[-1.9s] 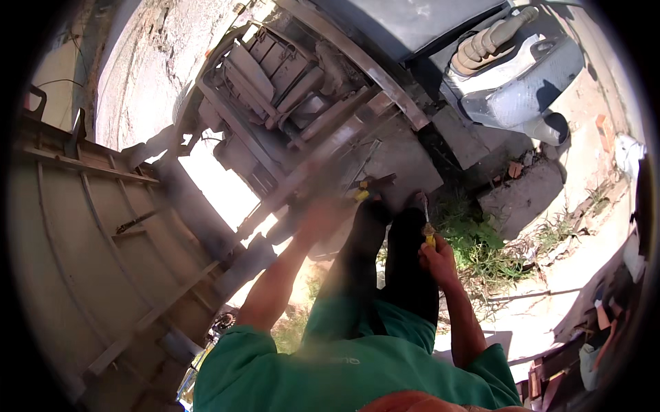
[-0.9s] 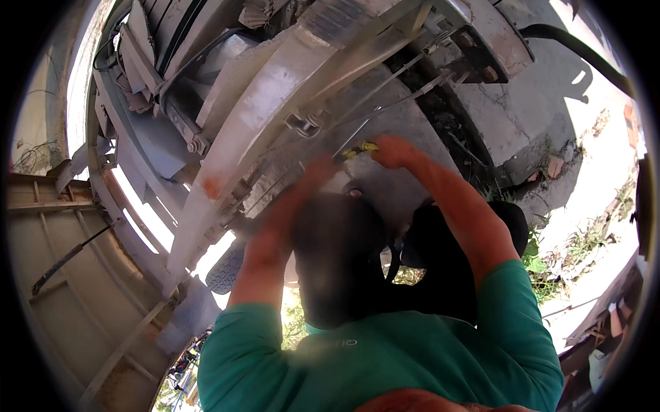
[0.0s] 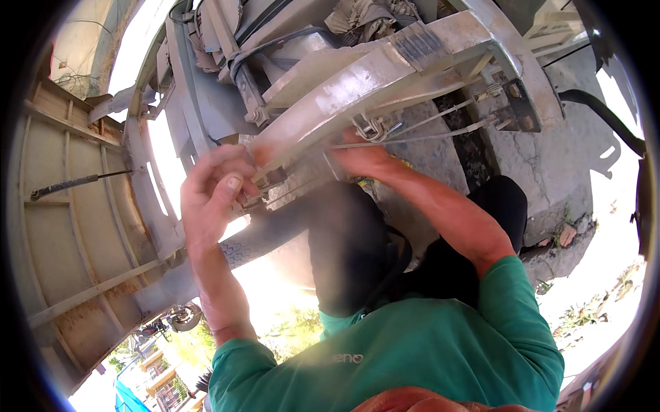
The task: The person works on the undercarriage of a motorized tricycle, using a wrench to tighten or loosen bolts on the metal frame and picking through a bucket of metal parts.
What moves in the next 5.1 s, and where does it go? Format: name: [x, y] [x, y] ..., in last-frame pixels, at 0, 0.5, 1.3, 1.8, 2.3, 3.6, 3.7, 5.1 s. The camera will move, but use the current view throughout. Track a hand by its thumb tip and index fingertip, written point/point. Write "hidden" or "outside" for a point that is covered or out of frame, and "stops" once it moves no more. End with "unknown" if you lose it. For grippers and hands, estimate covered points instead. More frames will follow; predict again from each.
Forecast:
pliers with yellow-green handles: [375, 178] [372, 178] [439, 164] [396, 173] [367, 165] [370, 169] [369, 169] [367, 161]
left hand: [240, 173]/[241, 149] [259, 113]/[252, 105] [259, 125]/[257, 108] [256, 126]/[255, 110] [254, 128]/[253, 111] [259, 109]/[248, 118] [260, 108]/[248, 118] [224, 106]/[248, 131]
right hand: [335, 148]/[340, 139] [377, 178]/[378, 189] [445, 178]/[452, 174] [417, 196]/[402, 186] [378, 158]/[358, 157] [369, 161]/[355, 164] [369, 162]/[355, 165] [380, 162]/[360, 159]

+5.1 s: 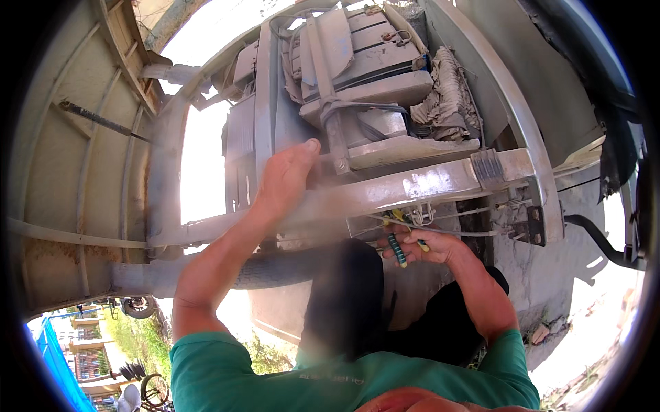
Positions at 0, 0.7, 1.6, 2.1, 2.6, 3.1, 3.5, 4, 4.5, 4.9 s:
pliers with yellow-green handles: [393, 235] [396, 294] hidden hidden hidden hidden hidden hidden hidden hidden
left hand: [309, 143]/[314, 173] [310, 161]/[305, 181] [585, 223]/[571, 228] unknown
right hand: [405, 240]/[386, 232] [393, 322]/[388, 306] outside outside unknown

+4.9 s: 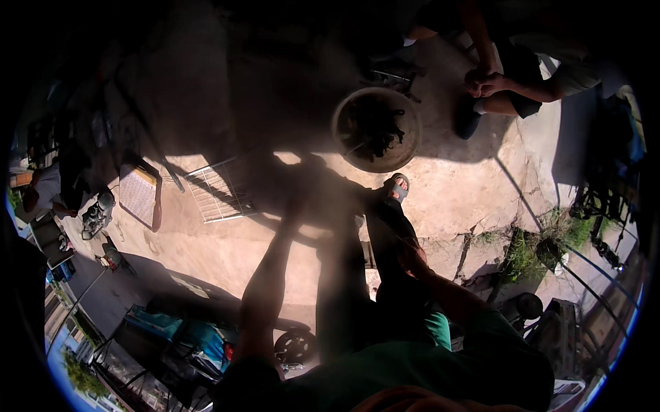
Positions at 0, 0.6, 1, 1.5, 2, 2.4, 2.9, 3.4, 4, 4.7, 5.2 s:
pliers with yellow-green handles: [405, 234] [398, 244] [394, 246] [394, 243] [398, 243] [398, 242] [398, 239] [398, 239] [397, 243] [401, 239] [387, 231]
silver open-end wrench: hidden hidden hidden hidden hidden hidden hidden [356, 127] [354, 151] [391, 210] [389, 249]
left hand: [309, 196]/[310, 195] [360, 106]/[356, 107] [371, 114]/[366, 112] [331, 129]/[326, 127] [332, 118]/[328, 116] [335, 116]/[331, 121] [331, 113]/[325, 113] [341, 131]/[338, 135] [342, 152]/[336, 156] [368, 214]/[370, 219] [374, 246]/[370, 250]
right hand: [399, 251]/[396, 239] [401, 260]/[402, 256] [397, 263]/[399, 257] [397, 259]/[397, 256] [401, 260]/[401, 253] [402, 259]/[401, 251] [401, 256]/[401, 251] [400, 257]/[400, 250] [399, 257]/[399, 255] [398, 252]/[399, 246] [384, 245]/[378, 243]

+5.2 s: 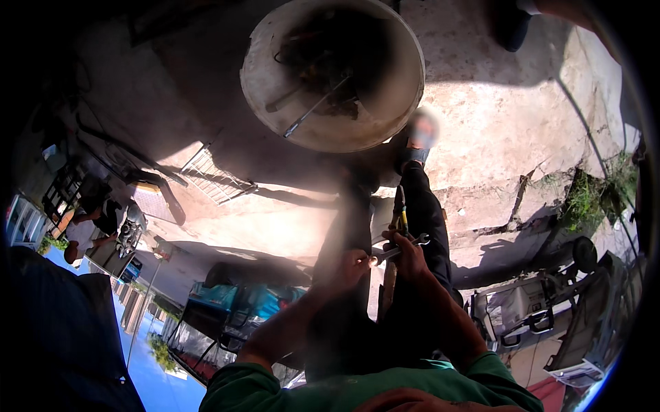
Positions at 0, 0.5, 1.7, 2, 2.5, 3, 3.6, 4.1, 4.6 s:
pliers with yellow-green handles: [401, 215] [399, 215] [396, 210] [394, 208] [392, 209] [391, 206] [391, 207] [393, 205] [395, 203]
hammer with pale green handle: hidden hidden hidden hidden [336, 122] [311, 157] [282, 145] [324, 112] [313, 121]
long T-handle socket wrench: [318, 104] [318, 104] [394, 49] [395, 52] [357, 45] [315, 40] stops
left hand: [371, 257]/[368, 259] [319, 127]/[315, 109] [307, 95]/[302, 85] [325, 96]/[322, 82] [342, 143]/[335, 142] [297, 169]/[294, 177] [258, 196]/[249, 178] [319, 149]/[315, 121] [377, 92]/[371, 88]

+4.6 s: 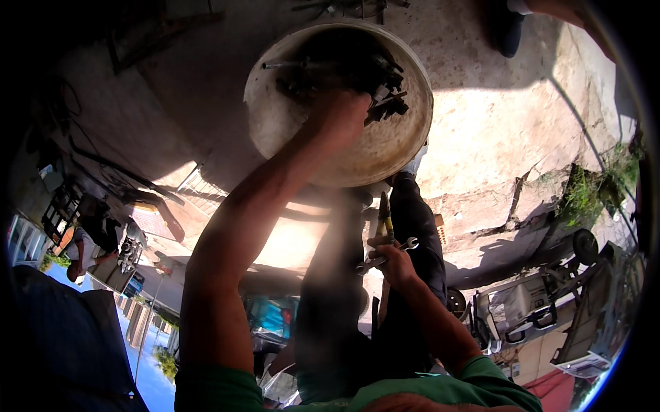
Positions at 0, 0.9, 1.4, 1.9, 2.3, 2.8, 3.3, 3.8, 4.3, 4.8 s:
pliers with yellow-green handles: [386, 221] [383, 221] [384, 221] [385, 218] [390, 214] [390, 221] [429, 241] [441, 273] [430, 323] [414, 225]
silver open-end wrench: [388, 256] [388, 256] [389, 256] [390, 253] [389, 252] [392, 254] [418, 277] [426, 300] [430, 343] hidden
Y-shaped socket wrench: hidden hidden hidden hidden [354, 113] [328, 139] [327, 290] [319, 278] outside [268, 351]
hammer with pale green handle: [293, 140] [265, 143] [265, 143] [265, 143] [265, 143] [265, 143] [265, 143] [265, 143] [265, 143] hidden
left hand: [360, 113]/[355, 109] [295, 221]/[293, 214] [304, 215]/[298, 204] [355, 111]/[342, 101] [344, 133]/[334, 127] [274, 181]/[281, 174] [331, 295]/[338, 300] [320, 265]/[330, 302] outside/[329, 401] [255, 326]/[272, 329]
right hand: [379, 249]/[373, 241] [379, 250]/[373, 241] [382, 250]/[376, 242] [382, 248]/[376, 238] [380, 247]/[374, 238] [385, 247]/[378, 237] [416, 272]/[409, 263] [414, 301]/[412, 293] [408, 342]/[402, 334] [373, 257]/[373, 235]

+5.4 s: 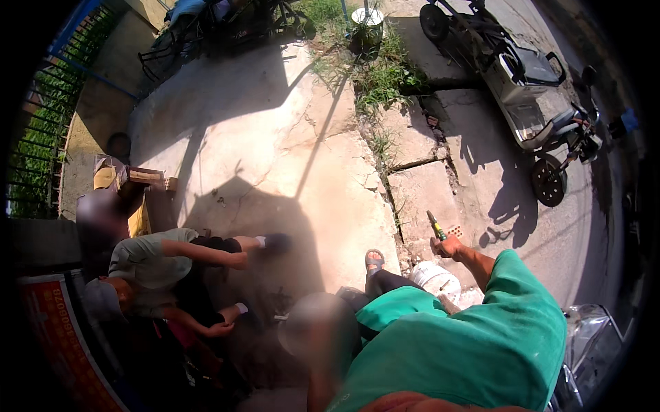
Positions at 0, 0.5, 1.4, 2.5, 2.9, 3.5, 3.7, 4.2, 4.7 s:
pliers with yellow-green handles: [437, 229] [441, 260] [425, 163] [469, 81] [449, 46] [442, 29] [446, 34] [456, 38] [456, 40]
silver open-end wrench: hidden hidden [400, 180] [455, 30] [460, 10] [478, 23] stops
left hand: [317, 319]/[325, 321] [276, 212]/[278, 219] [264, 117]/[263, 119] [424, 5]/[423, 6] [457, 10]/[457, 10] [473, 22]/[473, 22] [475, 23]/[476, 25] stops
right hand: [432, 246]/[432, 244] [431, 273]/[429, 275] [414, 166]/[413, 166] [463, 80]/[462, 81] [442, 41]/[442, 43] [437, 23]/[437, 24] [441, 28]/[440, 29] [451, 35]/[450, 35] [453, 38]/[452, 37]

